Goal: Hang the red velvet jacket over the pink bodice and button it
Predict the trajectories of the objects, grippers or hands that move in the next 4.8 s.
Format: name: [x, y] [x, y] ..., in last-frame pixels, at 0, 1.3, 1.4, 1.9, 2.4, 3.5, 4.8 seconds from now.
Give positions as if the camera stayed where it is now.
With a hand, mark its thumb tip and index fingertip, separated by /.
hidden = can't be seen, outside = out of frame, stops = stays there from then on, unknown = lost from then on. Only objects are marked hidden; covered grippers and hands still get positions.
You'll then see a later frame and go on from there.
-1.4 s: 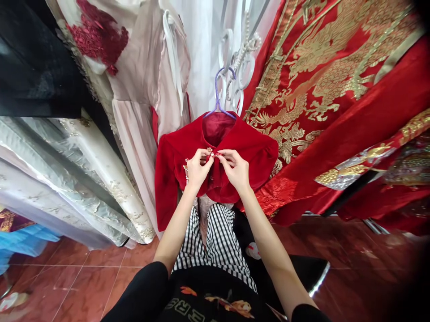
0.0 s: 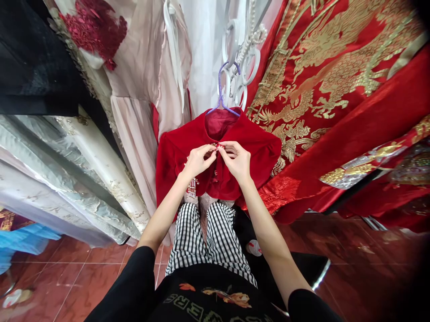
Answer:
left hand: [215, 152]/[218, 152] [193, 164]/[187, 165] [192, 163]/[188, 165] [192, 163]/[189, 162] [194, 164]/[192, 160] [203, 187]/[195, 174] [198, 185]/[197, 184]
right hand: [219, 148]/[219, 144] [218, 181]/[225, 173] [219, 182]/[227, 167] [199, 165]/[197, 162] [197, 162]/[196, 157] [216, 184]/[216, 186] [217, 187]/[220, 186]

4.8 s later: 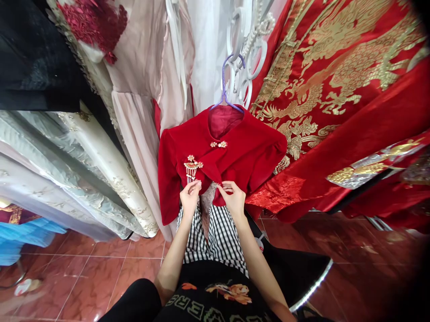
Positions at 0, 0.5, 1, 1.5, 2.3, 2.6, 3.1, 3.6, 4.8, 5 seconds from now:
left hand: [200, 183]/[199, 181] [201, 182]/[200, 181] [196, 183]/[196, 183] [194, 181]/[196, 182] [200, 185]/[199, 184] [179, 181]/[176, 181] [192, 184]/[192, 182] [202, 187]/[202, 182] [195, 166]/[193, 160] [194, 166]/[194, 163]
right hand: [219, 185]/[222, 184] [225, 185]/[225, 188] [209, 187]/[213, 185] [203, 185]/[200, 181] [200, 183]/[199, 179] [217, 185]/[216, 183] [221, 181]/[222, 179] [207, 184]/[209, 178] [210, 191]/[211, 186] [210, 190]/[211, 186]

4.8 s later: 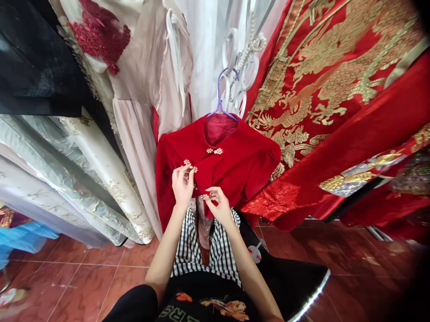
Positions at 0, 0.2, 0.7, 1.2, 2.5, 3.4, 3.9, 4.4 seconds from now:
red velvet jacket: [215, 164] [214, 164] [215, 164] [214, 167] [215, 149] [181, 163] hidden hidden
pink embroidered bodice: [204, 219] [204, 219] [204, 219] [204, 219] [204, 219] [223, 184] [210, 182] [212, 183]
left hand: [192, 171]/[190, 165] [190, 171]/[191, 168] [192, 168]/[190, 167] [201, 167]/[198, 161] [200, 130]/[200, 120] [164, 112]/[161, 121] unknown
right hand: [205, 196]/[207, 191] [206, 196]/[207, 191] [202, 196]/[203, 192] [204, 201]/[204, 195] [213, 170]/[211, 160] [250, 127]/[247, 137] [250, 129]/[246, 133] [250, 127]/[244, 132]

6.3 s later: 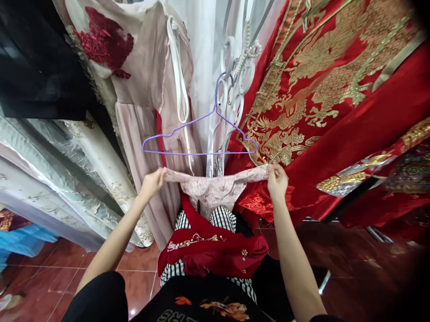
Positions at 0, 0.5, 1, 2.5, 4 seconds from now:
pink embroidered bodice: [214, 191] [223, 184] [223, 182] [205, 182] [213, 179]
left hand: [165, 172]/[166, 177] [196, 141]/[195, 145] [192, 135]/[190, 143] [151, 148]/[154, 151] [238, 218]/[227, 194]
right hand: [272, 163]/[271, 166] [290, 144]/[288, 148] [299, 139]/[303, 138] [251, 137]/[249, 131] [252, 144]/[255, 131]

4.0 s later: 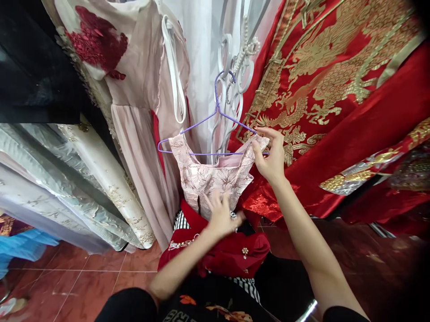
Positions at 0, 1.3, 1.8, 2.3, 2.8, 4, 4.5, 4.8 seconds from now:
red velvet jacket: [218, 249] hidden [241, 167] [238, 156] [231, 145] [217, 150] [221, 154] [222, 155]
pink embroidered bodice: [214, 180] [217, 187] [209, 192] [213, 185] [213, 206] stops
left hand: [240, 218]/[228, 194] [220, 123]/[208, 121] [219, 113]/[210, 122] [224, 107]/[214, 124] [180, 128]/[181, 119] [182, 168]/[175, 168] [195, 117]/[181, 140] [234, 150]/[213, 167]

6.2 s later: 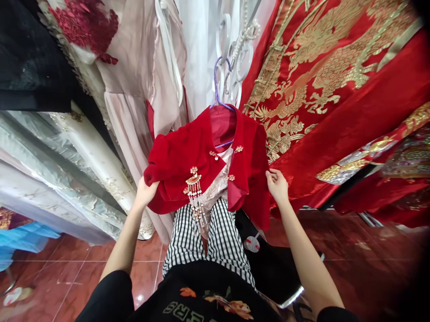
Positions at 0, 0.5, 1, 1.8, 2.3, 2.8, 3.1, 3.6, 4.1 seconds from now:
left hand: [162, 177]/[159, 177] [166, 209]/[160, 209] [125, 200]/[118, 198] [167, 129]/[164, 126] [207, 152]/[197, 149] [196, 151]/[192, 150] [204, 146]/[201, 148] [208, 146]/[207, 146] [208, 146]/[208, 144]
right hand: [266, 170]/[268, 172] [230, 172]/[233, 169] [223, 152]/[219, 147] [209, 174]/[209, 176] [229, 156]/[233, 151] [227, 157]/[224, 158] [226, 154]/[227, 149] [219, 146]/[218, 142] [212, 142]/[211, 138]

